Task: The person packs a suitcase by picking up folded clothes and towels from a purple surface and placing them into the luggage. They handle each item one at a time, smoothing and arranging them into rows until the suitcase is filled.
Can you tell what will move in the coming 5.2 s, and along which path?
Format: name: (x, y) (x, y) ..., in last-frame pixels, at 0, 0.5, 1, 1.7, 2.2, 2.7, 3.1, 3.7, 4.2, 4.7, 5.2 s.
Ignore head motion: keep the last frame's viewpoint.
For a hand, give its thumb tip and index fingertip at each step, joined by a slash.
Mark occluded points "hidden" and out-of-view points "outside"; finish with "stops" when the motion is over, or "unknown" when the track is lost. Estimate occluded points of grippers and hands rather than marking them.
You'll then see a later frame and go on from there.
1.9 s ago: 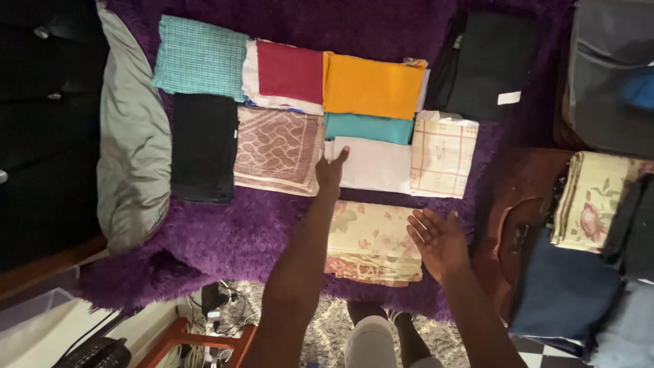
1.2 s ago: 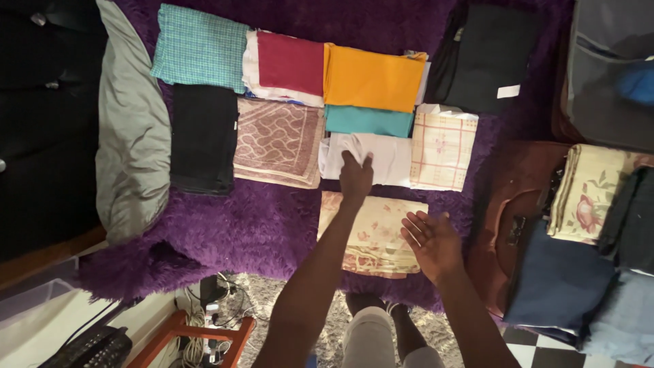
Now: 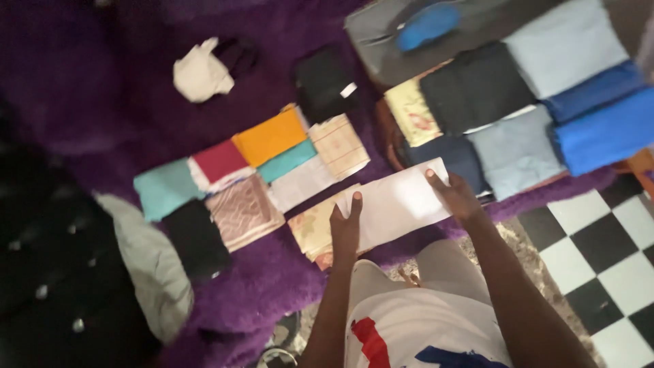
pale pinkish-white folded cloth: (394, 204) (469, 181) (535, 140) (541, 106) (533, 109) (539, 108) (545, 97) stops
left hand: (358, 196)/(355, 199) (467, 157)/(456, 165) (550, 121)/(535, 136) (586, 85)/(556, 87) (568, 96)/(530, 91) (603, 94)/(578, 70) (562, 122)/(540, 98) (502, 139)/(483, 126) (388, 190)/(395, 171) (339, 222)/(345, 202) (306, 242)/(313, 226)
right hand: (429, 173)/(424, 179) (566, 144)/(562, 139) outside outside outside (638, 69)/outside (646, 75)/outside (648, 99)/(637, 89) (509, 162)/(471, 157) (442, 181)/(408, 184) (400, 193)/(372, 199)

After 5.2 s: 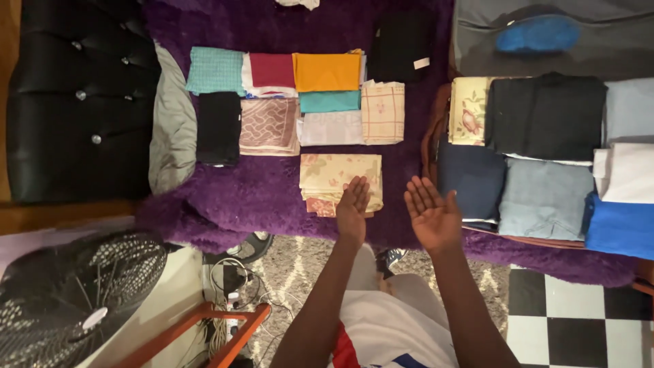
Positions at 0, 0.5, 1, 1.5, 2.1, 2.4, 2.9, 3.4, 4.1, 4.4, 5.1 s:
cream plaid folded cloth: (382, 112) (382, 112) (390, 107) (390, 102) (407, 119) (410, 135) (473, 167) (601, 156) outside outside outside
left hand: (346, 187)/(357, 178) (352, 142)/(360, 140) (385, 116)/(372, 121) (383, 116)/(374, 115) (401, 120)/(401, 119) (389, 138)/(393, 134) (454, 117)/(457, 117) outside/(639, 107) outside outside outside
right hand: (454, 190)/(425, 181) (436, 140)/(415, 140) (430, 127)/(412, 129) (418, 135)/(402, 138) (425, 136)/(403, 143) (419, 133)/(423, 130) (503, 175)/(504, 166) outside outside outside outside

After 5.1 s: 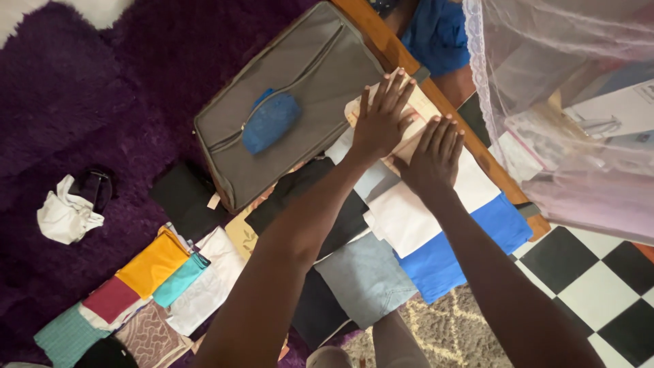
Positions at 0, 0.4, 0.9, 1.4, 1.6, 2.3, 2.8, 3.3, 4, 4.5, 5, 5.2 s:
small white folded garment: (220, 252) (220, 252) (220, 252) (220, 252) (220, 252) (230, 252) (234, 280) (240, 319) (298, 278) (335, 179) (348, 162) (350, 158)
left hand: (415, 116)/(412, 81) (382, 135)/(370, 103) (244, 304)/(273, 273) (194, 345)/(219, 323) (207, 317)/(225, 307) (234, 278)/(242, 277) (212, 303)/(228, 286) (205, 324)/(213, 308) (251, 291)/(262, 266) (292, 180)/(304, 165) (319, 150)/(321, 138) (324, 148)/(313, 137)
right hand: (390, 157)/(440, 117) (400, 163)/(443, 130) (329, 279)/(306, 268) (244, 333)/(232, 325) (239, 310)/(235, 307) (240, 263)/(246, 260) (233, 288)/(236, 281) (238, 350)/(241, 335) (310, 335)/(314, 319) (354, 222)/(359, 210) (364, 217)/(375, 206) (340, 214)/(367, 189)

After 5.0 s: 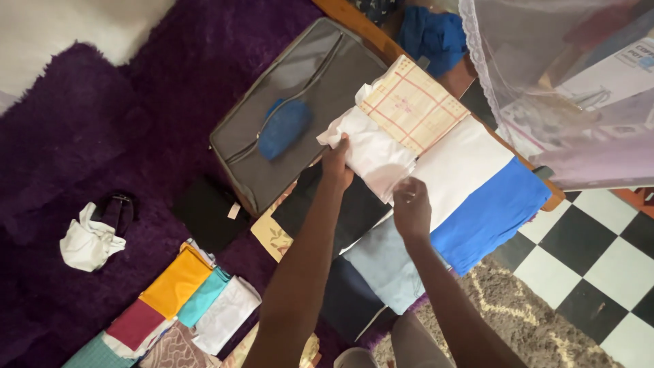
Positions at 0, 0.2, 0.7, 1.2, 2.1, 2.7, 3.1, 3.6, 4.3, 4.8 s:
left hand: (347, 136)/(346, 127) (351, 135)/(338, 128) (383, 146)/(364, 120) (366, 140)/(350, 114) (285, 284)/(305, 254) outside outside outside (217, 323)/(223, 332) (218, 320)/(209, 322)
right hand: (398, 190)/(407, 180) (376, 189)/(399, 161) (371, 191)/(395, 157) (367, 191)/(398, 156) (402, 242)/(385, 224) (357, 340)/(322, 330) outside outside (271, 278)/(273, 275) (261, 285)/(267, 282)

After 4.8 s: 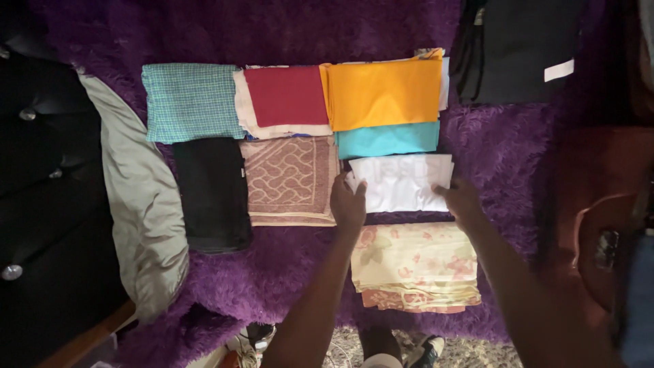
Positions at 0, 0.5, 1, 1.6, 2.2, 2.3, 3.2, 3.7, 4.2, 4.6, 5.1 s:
white folded shirt with faint lettering: (401, 183) (408, 192) (410, 196) (473, 308) outside outside outside outside outside outside outside
left hand: (365, 181)/(346, 170) (358, 210)/(360, 190) (379, 197)/(368, 189) (437, 303)/(437, 290) outside outside outside outside outside outside outside
right hand: (432, 187)/(436, 187) (448, 207)/(453, 200) (441, 200)/(445, 187) outside/(553, 323) outside outside outside outside outside outside outside

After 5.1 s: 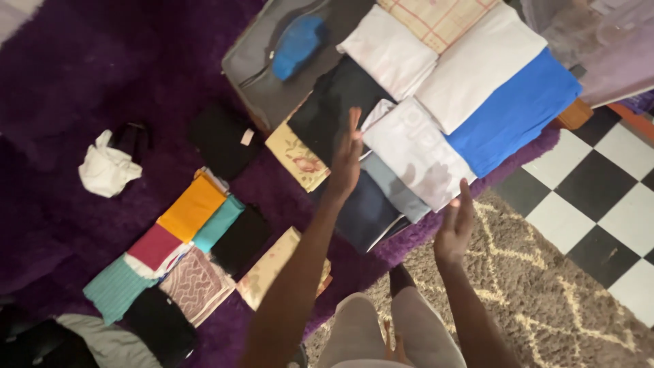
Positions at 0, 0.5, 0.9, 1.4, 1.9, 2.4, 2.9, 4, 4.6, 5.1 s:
black folded garment: (240, 241) (240, 241) (240, 241) (240, 241) (248, 230) (248, 238) (254, 258) (309, 124) (312, 113) (307, 110)
left hand: (355, 136)/(354, 112) (262, 274)/(282, 246) (237, 316)/(255, 291) (231, 276)/(235, 271) (235, 243)/(229, 251) (234, 253)/(237, 252) (224, 266)/(232, 262) (273, 149)/(281, 152) (282, 135)/(284, 138) (280, 127)/(271, 127)
right hand: (453, 200)/(465, 180) (383, 227)/(354, 224) (308, 253)/(295, 258) (273, 238)/(272, 240) (268, 213)/(269, 208) (261, 222)/(262, 217) (285, 248)/(285, 236) (340, 90)/(337, 89) (334, 77)/(337, 65) (337, 78)/(338, 62)

